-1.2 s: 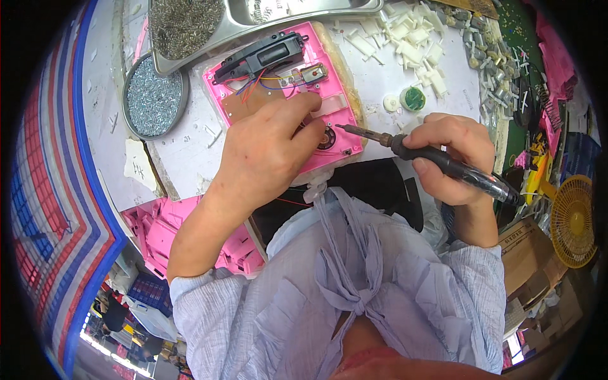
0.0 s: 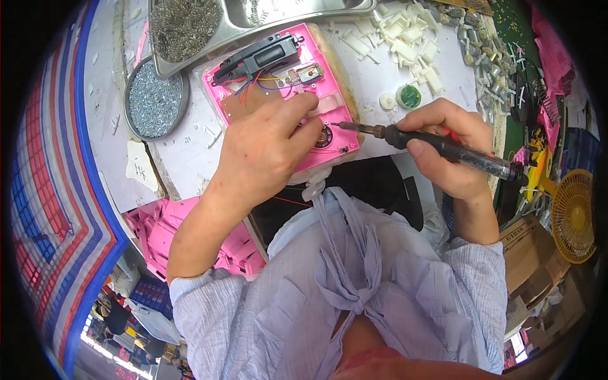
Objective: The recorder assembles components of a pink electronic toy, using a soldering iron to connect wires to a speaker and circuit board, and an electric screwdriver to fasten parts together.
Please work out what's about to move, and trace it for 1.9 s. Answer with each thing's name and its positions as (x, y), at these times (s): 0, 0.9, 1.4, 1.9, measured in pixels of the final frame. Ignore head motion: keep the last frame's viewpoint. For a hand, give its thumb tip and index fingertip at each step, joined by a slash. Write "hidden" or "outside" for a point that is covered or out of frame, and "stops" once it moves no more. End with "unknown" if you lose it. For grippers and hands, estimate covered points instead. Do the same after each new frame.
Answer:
right hand: (409, 142)/(403, 126) (405, 147)/(401, 128) (394, 148)/(391, 128) (394, 149)/(389, 128)

